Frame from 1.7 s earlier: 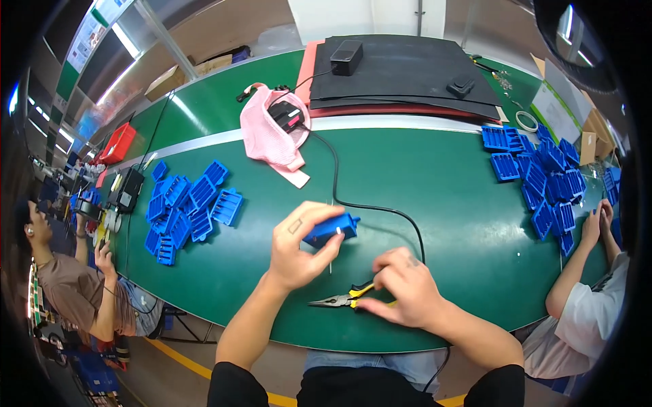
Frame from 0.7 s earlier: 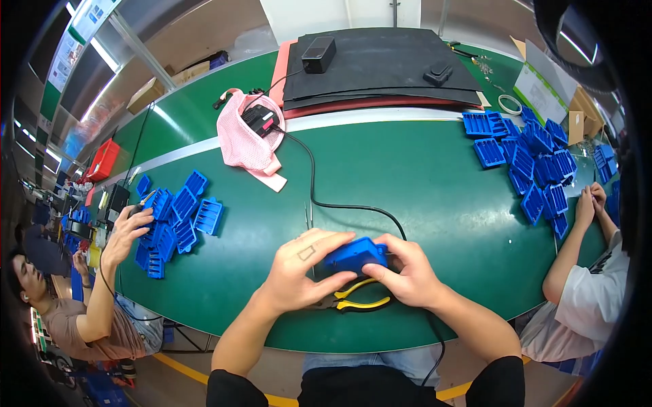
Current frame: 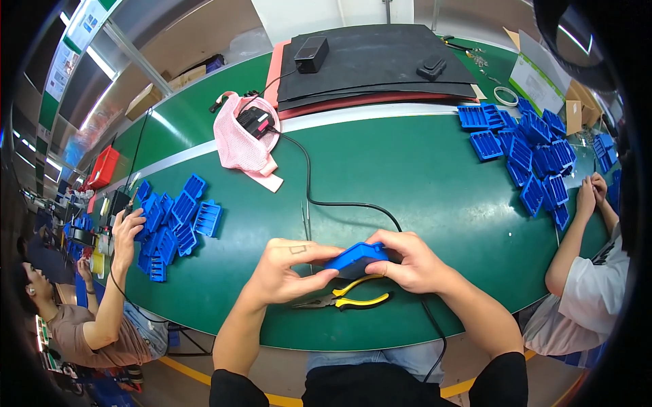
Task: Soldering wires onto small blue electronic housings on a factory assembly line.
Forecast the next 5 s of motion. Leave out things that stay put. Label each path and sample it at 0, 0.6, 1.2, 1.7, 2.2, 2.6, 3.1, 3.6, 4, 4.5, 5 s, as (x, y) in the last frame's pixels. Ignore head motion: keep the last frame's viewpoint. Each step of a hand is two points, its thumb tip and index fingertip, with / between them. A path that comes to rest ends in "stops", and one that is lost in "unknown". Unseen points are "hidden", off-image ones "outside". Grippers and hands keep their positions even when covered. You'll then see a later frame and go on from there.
blue plastic battery housing: (358, 260) (358, 256) (361, 260) (368, 270) (372, 280) (375, 283) (358, 258) (357, 260) (356, 262) (352, 274) (353, 276)
left hand: (332, 272)/(341, 252) (360, 271)/(355, 250) (364, 272)/(360, 254) (364, 276)/(364, 258) (362, 283)/(366, 267) (360, 290)/(365, 273) (353, 271)/(350, 252) (342, 261)/(356, 250) (343, 262)/(355, 255) (336, 275)/(353, 265) (338, 275)/(354, 267)
right hand: (366, 270)/(362, 254) (371, 253)/(364, 246) (372, 252)/(367, 250) (381, 268)/(370, 259) (384, 278)/(371, 267) (386, 282)/(371, 273) (361, 270)/(367, 258) (357, 271)/(361, 260) (354, 276)/(360, 260) (349, 289)/(356, 271) (351, 290)/(356, 269)

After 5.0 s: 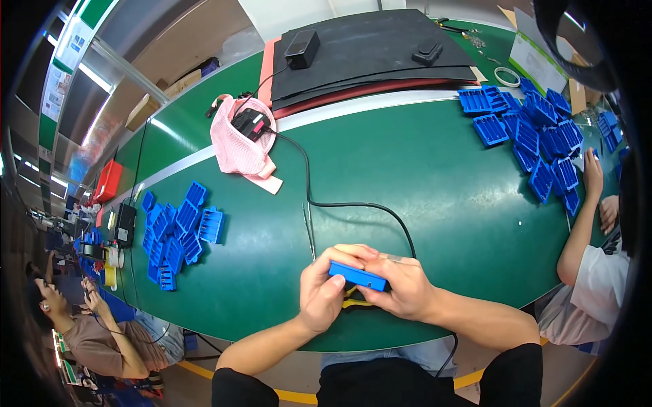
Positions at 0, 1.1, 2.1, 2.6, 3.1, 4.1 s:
blue plastic battery housing: (358, 277) (355, 285) (379, 244) (361, 236) (366, 231) (373, 237)
left hand: (341, 278)/(358, 268) (338, 287)/(356, 277) (368, 280)/(356, 220) (349, 259)/(336, 212) (356, 251)/(347, 210) (371, 268)/(367, 215)
right hand: (357, 291)/(360, 270) (357, 299)/(360, 279) (387, 228)/(382, 222) (374, 245)/(368, 213) (381, 246)/(378, 212) (396, 253)/(389, 212)

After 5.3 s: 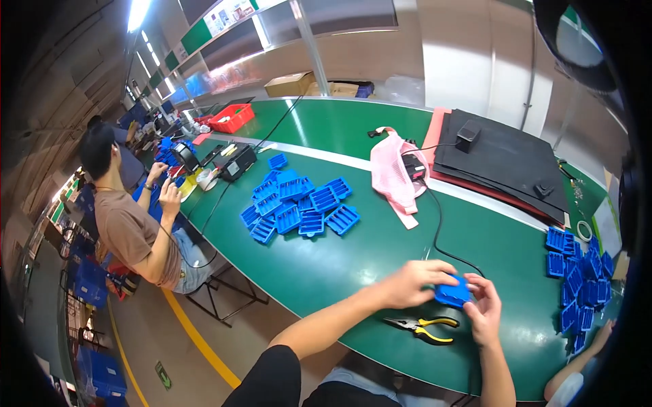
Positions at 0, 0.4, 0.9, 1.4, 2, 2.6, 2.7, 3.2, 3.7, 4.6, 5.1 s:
blue plastic battery housing: (453, 291) (296, 189) (312, 194) stops
blue plastic battery housing: (567, 317) (567, 317) (567, 317) (568, 311) (444, 241) (434, 259) (434, 259) (435, 260) (434, 255) (437, 261) (422, 244)
yellow and black needle-nose pliers: (419, 327) (417, 326) (396, 309) (412, 305) (432, 300) (449, 300) (449, 300) (447, 303) (449, 302) (443, 308) (442, 308)
left hand: (436, 300)/(455, 282) (301, 183)/(295, 183) (428, 223)/(437, 208) (551, 322)/(561, 317) (444, 250)/(451, 231) (435, 265)/(445, 248) (434, 265)/(445, 248) (434, 264)/(445, 247) (436, 263)/(444, 244) (437, 266)/(446, 247) (427, 253)/(432, 239)
right hand: (463, 306)/(470, 284) (415, 350)/(433, 330) (396, 324)/(405, 310) (400, 314)/(395, 301) (424, 317)/(430, 308) (438, 314)/(433, 313) (438, 313)/(434, 312) (437, 315)/(435, 321) (439, 314)/(435, 313) (434, 321)/(432, 326) (435, 321)/(432, 324)

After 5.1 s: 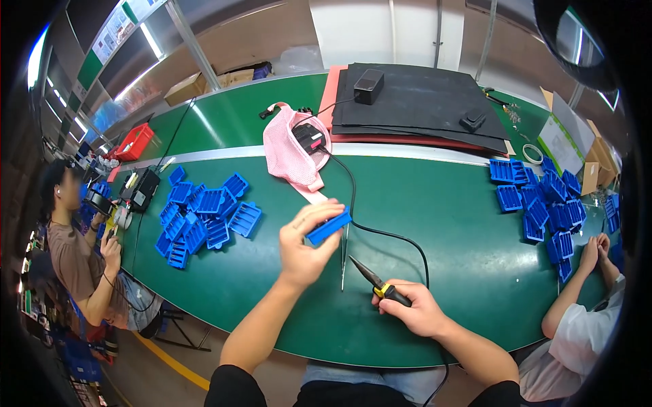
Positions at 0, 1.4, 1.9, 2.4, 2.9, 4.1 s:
blue plastic battery housing: (328, 227) (335, 240) (340, 244) (341, 244) (342, 243) (348, 243)
left hand: (342, 232)/(343, 215) (347, 241)/(353, 220) (350, 245)/(358, 225) (349, 245)/(359, 224) (351, 244)/(359, 222) (354, 246)/(362, 221)
right hand: (379, 303)/(378, 306) (379, 295)/(371, 293) (381, 294)/(376, 297) (380, 295)/(373, 293) (379, 295)/(379, 303) (382, 301)/(376, 305)

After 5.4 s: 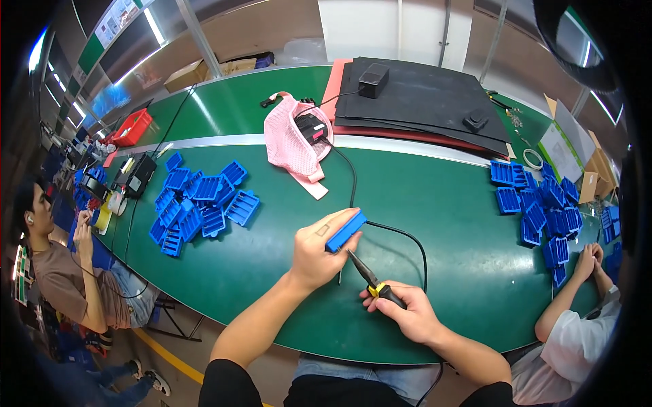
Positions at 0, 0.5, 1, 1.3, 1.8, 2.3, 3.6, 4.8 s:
blue plastic battery housing: (346, 231) (350, 235) (352, 236) (353, 236) (334, 218) (338, 231) (364, 371) (367, 381)
yellow and black needle-nose pliers: (377, 288) (375, 291) (376, 292) (378, 292) (371, 303) (370, 297) stops
left hand: (356, 234)/(355, 211) (358, 234)/(360, 212) (361, 237)/(364, 215) (360, 239)/(366, 218) (339, 228)/(352, 209) (346, 235)/(339, 212) (349, 376)/(348, 363) (350, 380)/(368, 370)
right hand: (375, 302)/(367, 304) (372, 306)/(367, 309) (373, 305)/(373, 314) (374, 305)/(376, 315) (370, 321)/(375, 311) (455, 323)/(459, 319) (367, 377)/(368, 363) (371, 378)/(364, 372)

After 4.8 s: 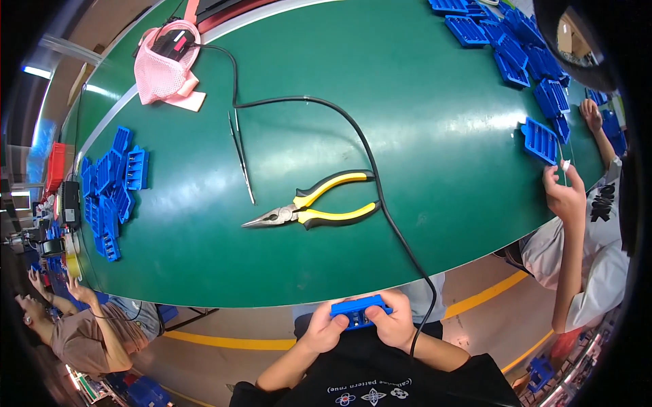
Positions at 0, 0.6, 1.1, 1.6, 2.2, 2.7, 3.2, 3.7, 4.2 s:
blue plastic battery housing: (360, 311) (361, 310) (360, 311) (362, 312) (360, 309) (361, 309) (363, 320) (367, 316) (337, 326)
left hand: (337, 318)/(358, 293) (338, 311)/(355, 288) (336, 312)/(359, 293) (339, 315)/(361, 292) (338, 312)/(357, 292) (341, 309)/(354, 287) (338, 308)/(356, 300) (349, 301)/(360, 296) (357, 332)/(351, 318)
right hand: (361, 309)/(351, 300) (362, 305)/(356, 296) (363, 309)/(355, 296) (359, 310)/(357, 298) (358, 307)/(358, 295) (359, 306)/(357, 301) (361, 314)/(357, 304) (364, 308)/(357, 306) (383, 344)/(380, 285)

